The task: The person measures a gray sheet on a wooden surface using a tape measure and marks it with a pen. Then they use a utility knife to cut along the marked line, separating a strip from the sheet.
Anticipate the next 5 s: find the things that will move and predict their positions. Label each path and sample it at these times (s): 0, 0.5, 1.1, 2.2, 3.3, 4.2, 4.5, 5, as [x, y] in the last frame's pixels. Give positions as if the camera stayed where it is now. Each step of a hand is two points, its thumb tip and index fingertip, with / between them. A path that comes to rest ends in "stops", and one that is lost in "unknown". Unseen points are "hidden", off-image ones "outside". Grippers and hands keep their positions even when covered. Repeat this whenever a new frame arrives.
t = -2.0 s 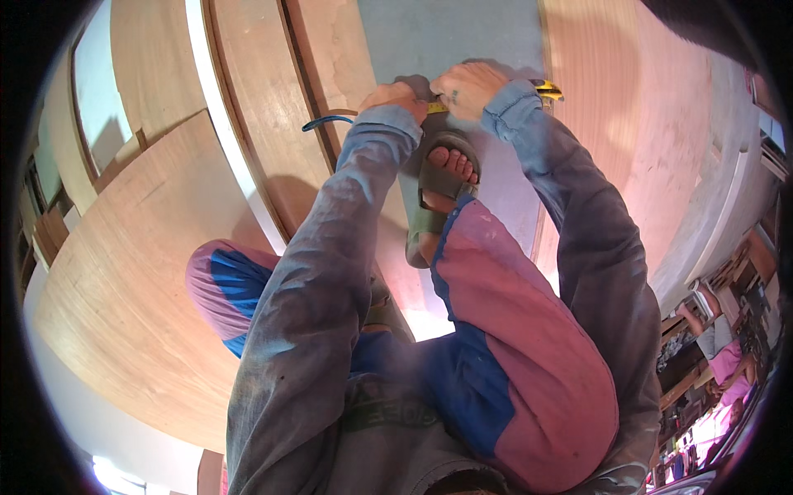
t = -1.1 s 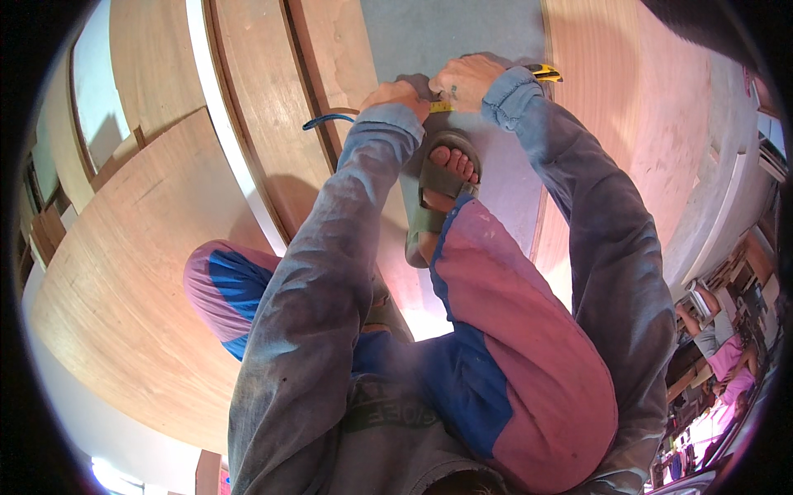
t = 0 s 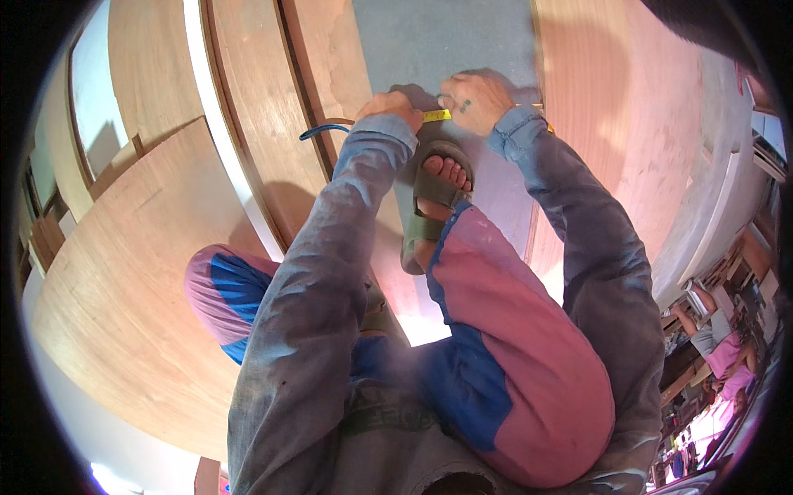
yellow and black utility knife: [549, 127] [540, 123] [538, 118] [541, 124] hidden [553, 187] [554, 184] [540, 172]
right hand: [447, 101]/[450, 96] [444, 107]/[446, 105] [442, 108]/[445, 108] [446, 108]/[445, 108] [555, 5]/[559, 7] [475, 155]/[462, 117] [472, 149]/[458, 112] [451, 151]/[435, 115]

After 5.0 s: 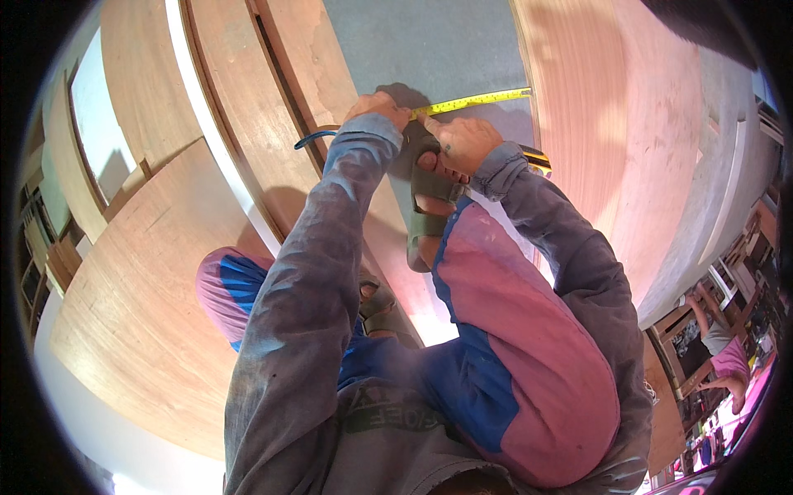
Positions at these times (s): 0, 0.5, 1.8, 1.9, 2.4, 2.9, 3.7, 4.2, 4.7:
yellow and black utility knife: [534, 157] [529, 153] [541, 171] [542, 170] [545, 175] [545, 171] [549, 125] [550, 96] [537, 89]
left hand: [406, 111]/[387, 113] [403, 111]/[384, 115] [404, 110]/[385, 112] [404, 110]/[385, 112] [403, 110]/[383, 113] [411, 110]/[386, 111] [423, 105]/[404, 104] [424, 104]/[407, 103] unknown
right hand: [442, 146]/[423, 112] [429, 161]/[428, 115] [457, 151]/[436, 108] [457, 150]/[437, 108] [461, 152]/[441, 109] [461, 145]/[441, 109] [459, 113]/[468, 104] [454, 98]/[455, 93] [452, 99]/[452, 96]

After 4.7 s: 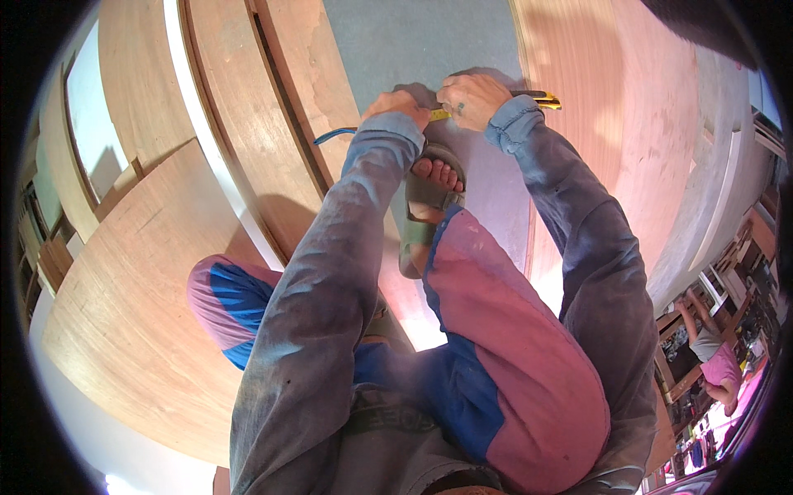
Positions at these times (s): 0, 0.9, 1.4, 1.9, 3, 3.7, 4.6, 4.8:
yellow and black utility knife: [537, 99] [517, 71] [554, 122] [548, 130] [543, 126] [542, 125] [535, 116] [536, 131]
right hand: [450, 106]/[451, 103] [440, 112]/[442, 109] [453, 95]/[454, 91] [452, 108]/[453, 107] [447, 108]/[450, 109] [446, 108]/[451, 110] [447, 100]/[450, 93] [510, 19]/[514, 16]

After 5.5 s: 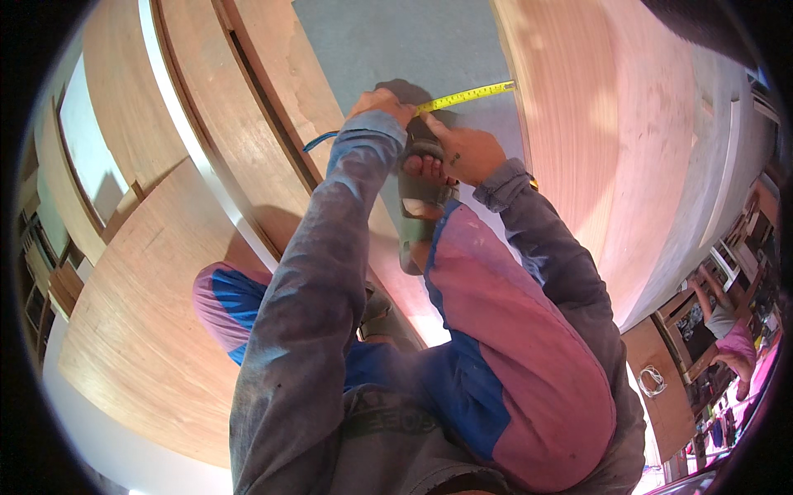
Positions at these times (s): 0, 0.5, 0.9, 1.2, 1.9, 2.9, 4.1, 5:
yellow tape measure with blue strap: [430, 106] [431, 105] [431, 105] [431, 105] [431, 106] [450, 98] [441, 107] [445, 99]
yellow and black utility knife: [534, 184] [538, 181] hidden hidden hidden [545, 175] [547, 93] hidden
left hand: [410, 107]/[390, 108] [410, 105]/[388, 106] [410, 105]/[389, 107] [411, 106]/[389, 107] [411, 107]/[389, 106] [437, 98]/[409, 102] [429, 103]/[413, 105] [433, 98]/[406, 99]
right hand: [444, 156]/[426, 112] [449, 154]/[431, 110] [448, 147]/[432, 108] [454, 147]/[437, 108] [458, 141]/[441, 105] [463, 138]/[442, 103] [455, 96]/[456, 93] [465, 90]/[464, 86]

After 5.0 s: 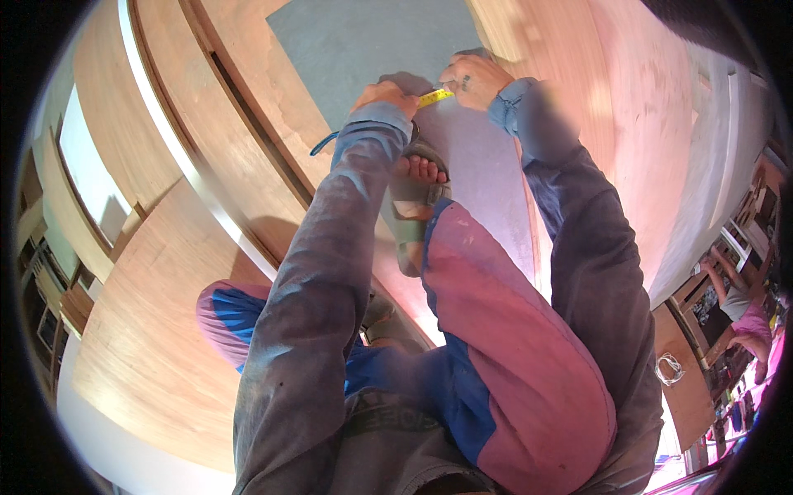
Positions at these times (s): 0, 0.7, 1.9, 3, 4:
yellow tape measure with blue strap: [430, 98] [425, 100] [413, 102] [425, 101] [437, 97]
yellow and black utility knife: hidden [530, 75] [497, 42] [541, 98] hidden
right hand: [448, 86]/[447, 83] [441, 88]/[432, 85] [433, 99]/[433, 97] [437, 94]/[439, 92] [485, 82]/[485, 72]

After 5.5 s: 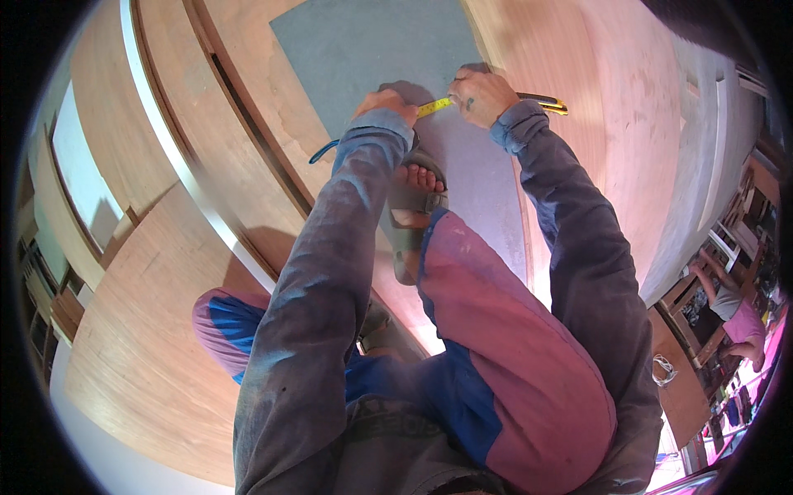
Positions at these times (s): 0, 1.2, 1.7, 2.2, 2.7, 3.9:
yellow and black utility knife: [543, 103] [547, 95] [548, 94] [548, 86] [537, 75] [544, 159]
right hand: [460, 99]/[458, 98] [457, 99]/[460, 96] [455, 98]/[458, 95] [456, 97]/[456, 94] [459, 99]/[460, 96] [464, 139]/[433, 110]

